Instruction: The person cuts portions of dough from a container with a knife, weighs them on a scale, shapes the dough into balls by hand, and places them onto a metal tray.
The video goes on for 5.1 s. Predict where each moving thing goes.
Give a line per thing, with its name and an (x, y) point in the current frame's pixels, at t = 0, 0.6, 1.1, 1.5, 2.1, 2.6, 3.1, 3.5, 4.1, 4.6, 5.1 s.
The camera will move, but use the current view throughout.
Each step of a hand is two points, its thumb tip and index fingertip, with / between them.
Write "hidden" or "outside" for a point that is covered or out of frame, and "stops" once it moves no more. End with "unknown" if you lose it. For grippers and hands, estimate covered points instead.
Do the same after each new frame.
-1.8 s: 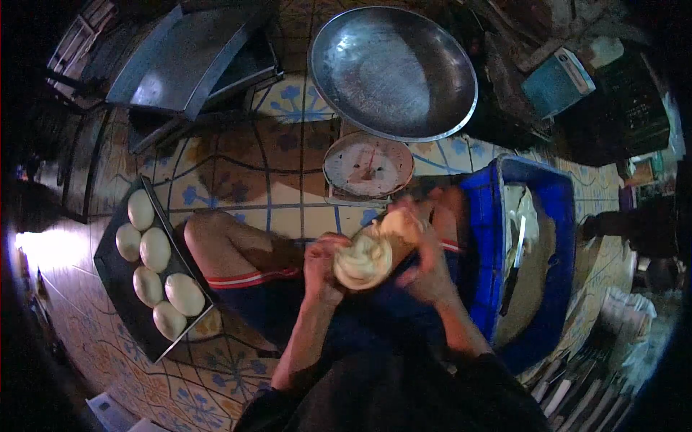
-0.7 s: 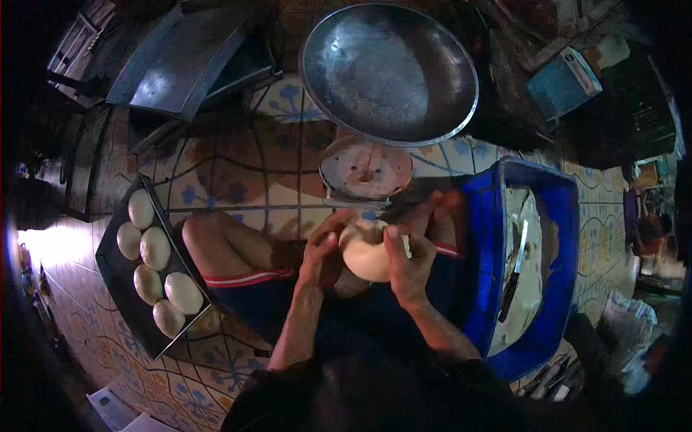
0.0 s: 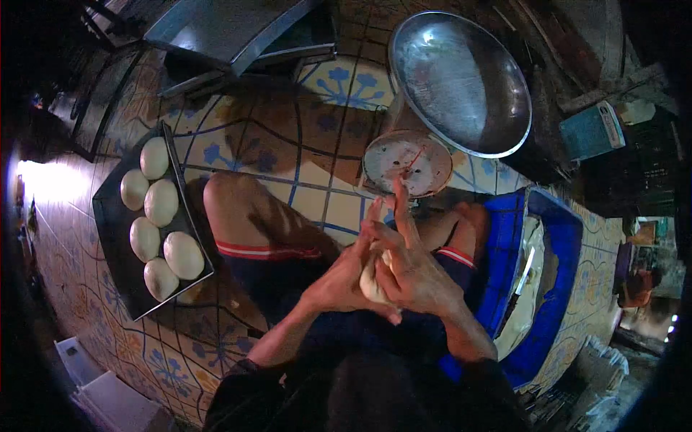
pale dough portion: (375, 279) (320, 202) (136, 228) (131, 288) (131, 288) (131, 288) (131, 288) (131, 288) hidden hidden hidden
left hand: (388, 299)/(389, 217) (246, 261)/(227, 260) (148, 387)/(116, 365) (200, 279)/(178, 254) (467, 250)/(467, 244) (468, 250)/(465, 250) (478, 233)/(478, 233) (419, 67)/(410, 52) (404, 60)/(398, 40) (406, 60)/(396, 44) (516, 257)/(503, 199)
right hand: (378, 257)/(368, 211) (281, 231)/(281, 206) (81, 297)/(75, 235) (214, 239)/(210, 227) (553, 228)/(538, 216) (538, 197)/(512, 190) (532, 197)/(506, 189) (553, 131)/(513, 90) (420, 83)/(412, 45) (484, 106)/(439, 109) (534, 202)/(493, 181)

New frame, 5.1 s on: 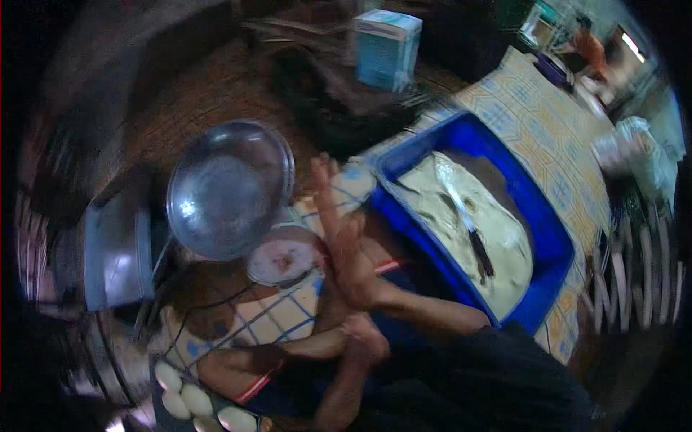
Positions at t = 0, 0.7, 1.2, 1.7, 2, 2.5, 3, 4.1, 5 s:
knife with dark handle: (471, 229) (471, 229) (473, 215) (532, 167) (533, 166) (531, 166) (533, 164) (410, 243) (420, 197)
pale dough portion: hidden hidden hidden hidden hidden hidden (440, 196) (425, 141) (263, 187)
left hand: (320, 315)/(303, 266) (427, 185)/(404, 164) (466, 186)/(461, 186) (479, 184)/(475, 158) (464, 172)/(455, 160) (497, 222)/(494, 205) (473, 209)/(476, 190) (459, 141)/(454, 107) (228, 240)/(227, 234)
right hand: (320, 245)/(303, 247) (460, 261)/(441, 236) (489, 231)/(491, 224) (541, 179)/(544, 181) (539, 178)/(542, 181) (538, 176)/(541, 179) (540, 175)/(544, 169) (440, 251)/(418, 237) (434, 221)/(430, 206)

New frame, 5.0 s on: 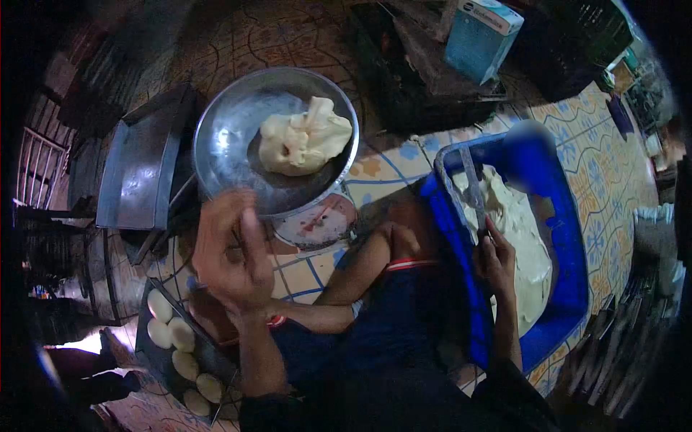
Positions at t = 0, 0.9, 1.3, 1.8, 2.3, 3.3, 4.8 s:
knife with dark handle: (477, 203) (527, 234) (481, 228) (477, 224) (479, 229) hidden (489, 243)
pale dough portion: (303, 140) (303, 140) (303, 140) (303, 140) (303, 140) (295, 137) (323, 301)
left hand: (246, 206)/(246, 197) (496, 194)/(491, 185) (520, 179)/(513, 170) (338, 120)/(316, 114) (194, 219)/(192, 211) (230, 181)/(220, 168) (282, 290)/(295, 278)
right hand: (485, 235)/(484, 216) (528, 253)/(532, 238) (495, 235)/(490, 218) (488, 257)/(487, 240) (486, 259)/(489, 240) (275, 165)/(266, 151) (327, 283)/(333, 271)

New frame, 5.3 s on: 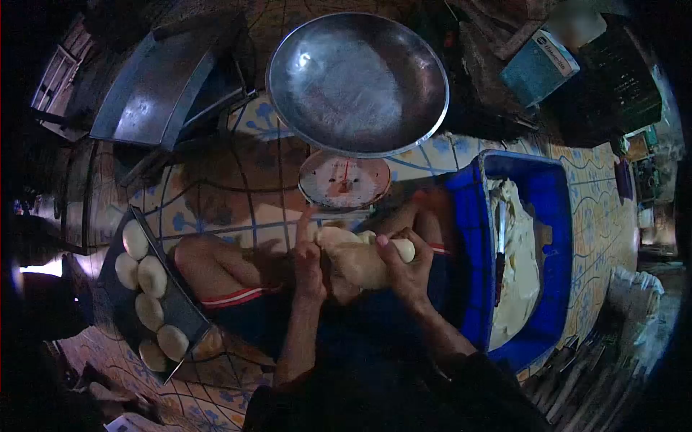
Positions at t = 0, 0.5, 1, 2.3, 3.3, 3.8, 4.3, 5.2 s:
pale dough portion: (359, 259) (356, 266) (349, 287) (231, 281) (177, 315) stops
left hand: (338, 244)/(345, 236) (325, 241)/(344, 236) (319, 255)/(347, 247) (195, 332)/(139, 309) (362, 250)/(341, 211) (428, 229)/(425, 217) (401, 226)/(399, 217) (281, 110)/(262, 84)
right hand: (373, 244)/(378, 242) (375, 235)/(374, 242) (365, 247)/(364, 265) (237, 281)/(232, 273) (381, 262)/(360, 232) (494, 170)/(470, 173) (520, 170)/(489, 165) (312, 126)/(303, 99)

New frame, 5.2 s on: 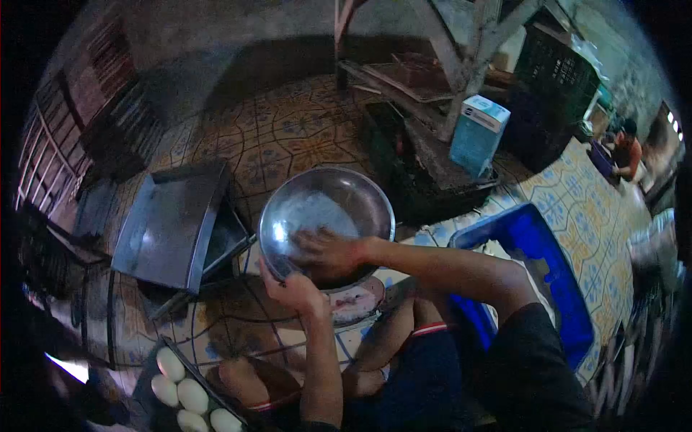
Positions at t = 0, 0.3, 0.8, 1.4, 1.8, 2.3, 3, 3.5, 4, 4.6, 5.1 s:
knife with dark handle: (502, 284) (502, 284) (502, 284) (513, 288) (544, 311) (538, 302) (514, 299) (507, 317) (439, 301) (455, 294) (448, 301)
pale dough portion: hidden hidden hidden hidden hidden (516, 273) (513, 286) (532, 243) (373, 194) (328, 236) (328, 236)
left hand: (288, 263)/(268, 244) (301, 299)/(265, 278) (494, 265)/(477, 241) (512, 259)/(512, 246) (497, 267)/(506, 244) (525, 317)/(527, 295) (522, 282)/(525, 267) (546, 234)/(549, 210) (397, 192)/(391, 151) (302, 246)/(284, 230) (309, 225)/(302, 218)
right hand: (312, 267)/(300, 245) (368, 287)/(342, 280) (504, 330)/(485, 302) (526, 308)/(527, 302) (536, 325)/(536, 319) (535, 321)/(534, 315) (518, 314)/(518, 293) (515, 339)/(500, 338) (468, 326)/(459, 308) (469, 323)/(465, 306) (457, 328)/(456, 309)

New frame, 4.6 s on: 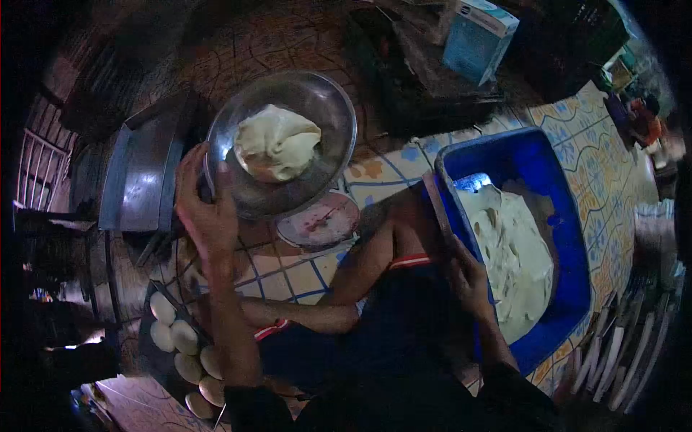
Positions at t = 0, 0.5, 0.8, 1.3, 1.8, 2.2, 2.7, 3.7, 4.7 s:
knife with dark handle: (441, 219) (436, 226) (400, 133) (271, 215) (338, 208) (507, 212) (474, 211) (416, 232) (493, 254)
pale dough portion: (276, 144) (276, 144) (288, 149) (290, 141) (277, 152) stops
left hand: (228, 160)/(210, 144) (234, 133)/(231, 127) (284, 116)/(275, 97) (263, 32)/(259, 49) (502, 320)/(505, 288) (352, 281)/(348, 288) (245, 225)/(250, 226) (466, 298)/(481, 252) (228, 201)/(218, 190)
right hand: (455, 258)/(452, 235) (439, 263)/(440, 238) (402, 188)/(404, 148) (260, 193)/(263, 154) (361, 258)/(350, 224) (493, 241)/(502, 216) (460, 249)/(465, 222) (427, 300)/(428, 266) (395, 223)/(380, 202)

